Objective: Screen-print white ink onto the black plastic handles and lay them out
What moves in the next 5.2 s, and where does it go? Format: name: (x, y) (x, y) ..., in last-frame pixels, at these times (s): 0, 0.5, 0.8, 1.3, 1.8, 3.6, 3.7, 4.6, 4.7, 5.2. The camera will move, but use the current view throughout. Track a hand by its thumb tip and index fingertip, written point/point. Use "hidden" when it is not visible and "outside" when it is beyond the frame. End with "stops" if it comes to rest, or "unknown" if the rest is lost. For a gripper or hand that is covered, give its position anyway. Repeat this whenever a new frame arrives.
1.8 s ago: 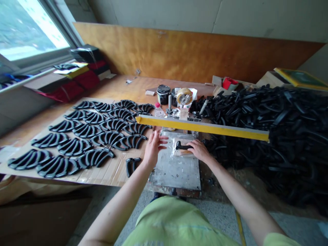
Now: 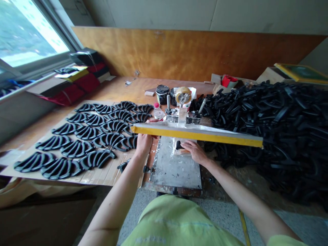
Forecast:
screen printing frame with green mesh: (191, 133) (181, 160) (181, 159) (182, 159) (196, 125) (185, 145) (184, 157) (181, 159) (181, 159) (189, 140)
small wooden squeegee: (182, 114) (181, 126) (181, 144) (180, 144) (181, 116) (181, 116) (181, 116) (179, 145) (181, 148) (184, 113)
curved black plastic handle: (180, 145) hidden hidden hidden (114, 174) stops
left hand: (151, 123)/(157, 123) (160, 154)/(159, 148) (160, 154)/(159, 150) (160, 154)/(159, 150) (152, 122)/(157, 121) (149, 132)/(158, 135) (153, 145)/(158, 144) (159, 157)/(158, 152) (159, 157)/(158, 152) (149, 128)/(156, 129)
right hand: (190, 150)/(183, 147) (182, 129)/(179, 125) (186, 146)/(183, 148) (182, 147)/(179, 146) (205, 130)/(204, 128) (195, 147)/(191, 143) unknown

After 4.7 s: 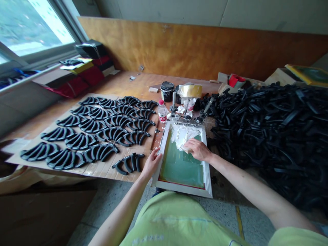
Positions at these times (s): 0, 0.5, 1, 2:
screen printing frame with green mesh: (183, 157) (194, 139) (217, 124) (217, 124)
small wooden squeegee: (186, 147) (189, 111) stops
curved black plastic handle: (119, 169) (119, 169) (119, 169) (109, 174)
curved black plastic handle: hidden hidden (175, 146) (136, 161)
left hand: (162, 154)/(161, 149) (155, 125)/(161, 126) (166, 151)/(171, 154) (112, 172)/(117, 181)
right hand: (188, 146)/(183, 146) (212, 123)/(212, 120) (180, 151)/(178, 149) (138, 163)/(141, 161)

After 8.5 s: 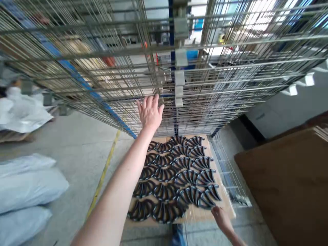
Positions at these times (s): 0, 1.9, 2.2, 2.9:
cardboard sheet with rows of black handles: (174, 179) (173, 171) stops
taped cardboard sheet: (287, 188) (287, 188) (287, 188) outside
wire drying rack shelf: (172, 113) (183, 183) stops
left hand: (163, 104)/(157, 95) (173, 240)/(172, 236) outside unknown
right hand: (213, 210)/(212, 213) outside outside outside

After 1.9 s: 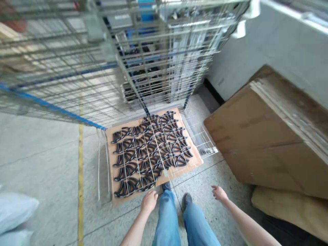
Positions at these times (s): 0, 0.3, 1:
taped cardboard sheet: (264, 140) (264, 140) (271, 151)
left hand: (156, 195)/(156, 193) (157, 202)/(158, 200) unknown
right hand: (213, 192)/(209, 187) (261, 175)/(255, 170) (316, 151)/(313, 147)

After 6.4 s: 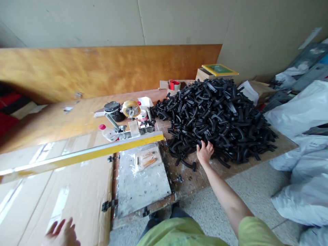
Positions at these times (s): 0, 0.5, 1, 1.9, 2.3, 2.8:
screen printing frame with green mesh: (97, 150) (97, 150) (97, 150) (100, 186) (125, 183) (125, 180)
small wooden squeegee: (134, 128) (134, 128) (134, 128) (134, 128) (137, 140) (135, 158)
curved black plastic handle: hidden (188, 155) (133, 163) hidden hidden hidden
right hand: (198, 146)/(202, 142) (197, 156)/(195, 150) (151, 159)/(145, 159) unknown

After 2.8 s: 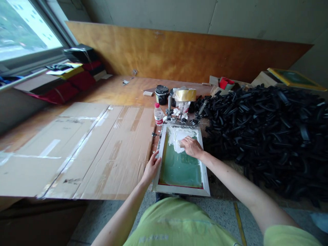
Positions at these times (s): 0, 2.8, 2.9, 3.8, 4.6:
screen printing frame with green mesh: (181, 159) (198, 138) (188, 156) (183, 160) (200, 131)
small wooden squeegee: (182, 143) (190, 120) (190, 120) (184, 142) (192, 121)
left hand: (160, 158)/(159, 152) (154, 127)/(160, 127) (155, 142)/(160, 141) (161, 154)/(160, 150) (159, 128)/(162, 127)
right hand: (186, 145)/(182, 145) (188, 149)/(185, 145) (205, 137)/(201, 134) (186, 145)/(184, 146) (192, 145)/(191, 142)

